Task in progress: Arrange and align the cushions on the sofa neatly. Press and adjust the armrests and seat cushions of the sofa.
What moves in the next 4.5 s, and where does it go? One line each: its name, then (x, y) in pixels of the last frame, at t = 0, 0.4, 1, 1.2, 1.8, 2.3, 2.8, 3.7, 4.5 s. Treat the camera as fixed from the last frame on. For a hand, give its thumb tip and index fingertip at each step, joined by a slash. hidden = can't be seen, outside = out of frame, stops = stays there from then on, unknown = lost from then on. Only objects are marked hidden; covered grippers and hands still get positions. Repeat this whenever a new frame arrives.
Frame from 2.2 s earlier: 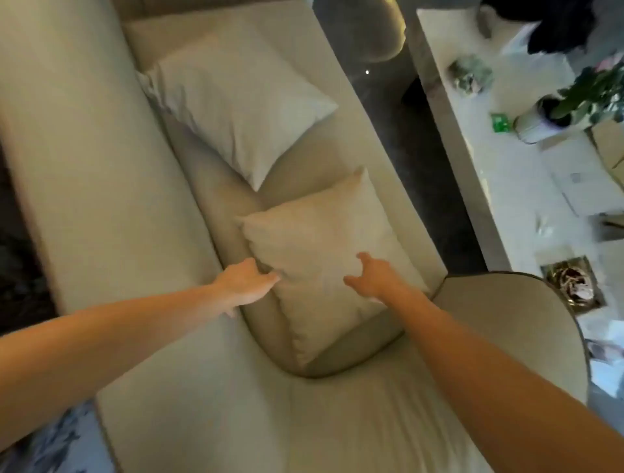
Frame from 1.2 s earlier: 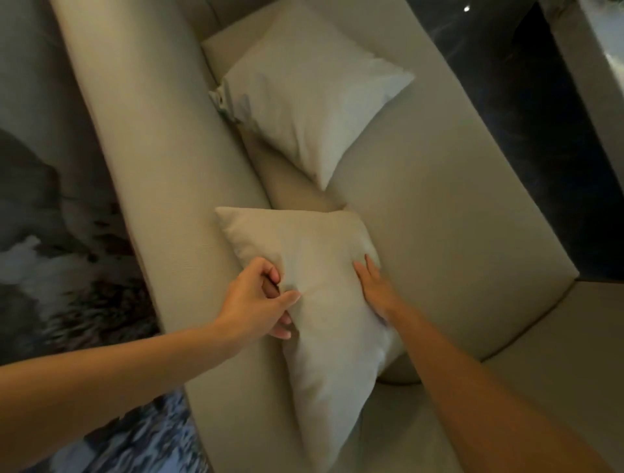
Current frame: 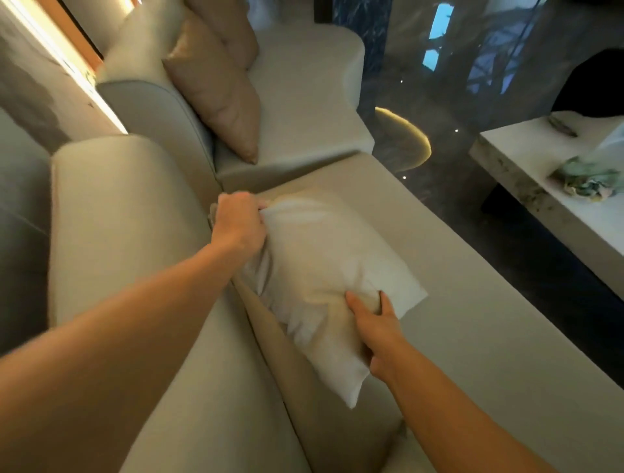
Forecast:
cream square cushion: (408, 456) outside outside outside outside stops
cream square cushion: (324, 283) (250, 274) (258, 261) stops
cream curved sofa: (331, 419) (331, 419) (331, 419) (331, 419) (331, 419) (331, 419) outside outside outside
left hand: (256, 212)/(265, 216) (230, 227)/(228, 208) outside outside unknown
right hand: (347, 289)/(380, 288) (301, 292)/(308, 301) outside outside unknown

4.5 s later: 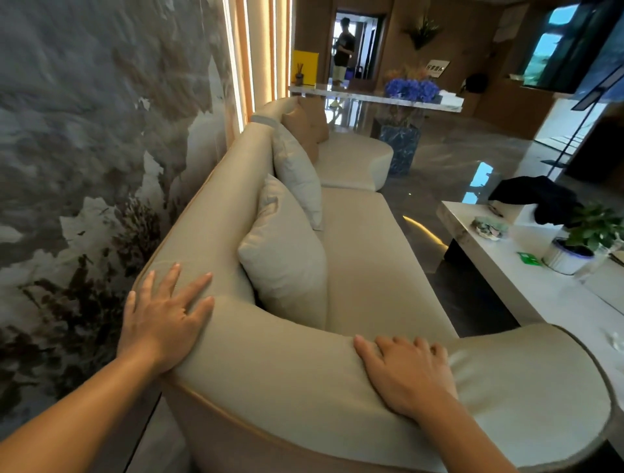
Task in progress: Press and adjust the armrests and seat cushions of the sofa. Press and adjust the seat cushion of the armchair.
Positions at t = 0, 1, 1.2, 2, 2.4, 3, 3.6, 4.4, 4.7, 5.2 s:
cream curved sofa: (341, 312) (347, 350) (350, 344) (318, 286) (305, 277) outside stops
left hand: (209, 297)/(209, 272) (282, 350)/(267, 340) (286, 358)/(273, 345) (237, 275)/(240, 277) (231, 262)/(231, 266) (224, 429)/(214, 408) unknown
right hand: (359, 338)/(371, 350) (369, 364)/(368, 375) (376, 373)/(382, 390) (316, 290)/(328, 308) (310, 276)/(319, 295) outside unknown

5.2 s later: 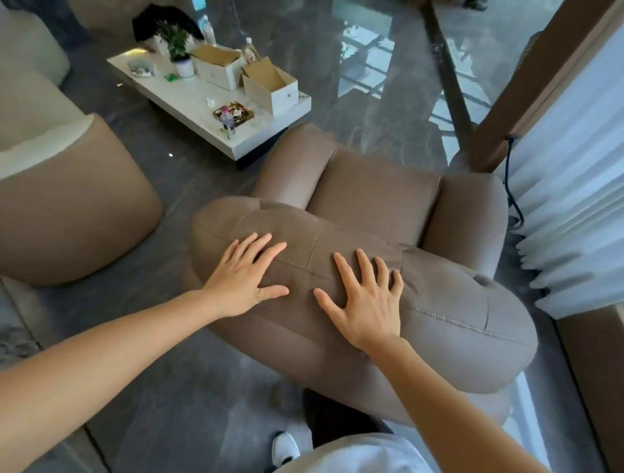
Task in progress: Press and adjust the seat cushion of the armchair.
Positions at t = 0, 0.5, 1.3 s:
brown leather armchair: (366, 268) (492, 283) (586, 270)
left hand: (286, 286)/(280, 242) (417, 329)/(382, 281) (566, 348)/(533, 292)
right hand: (319, 286)/(337, 254) (455, 319)/(444, 278) (596, 308)/(556, 266)

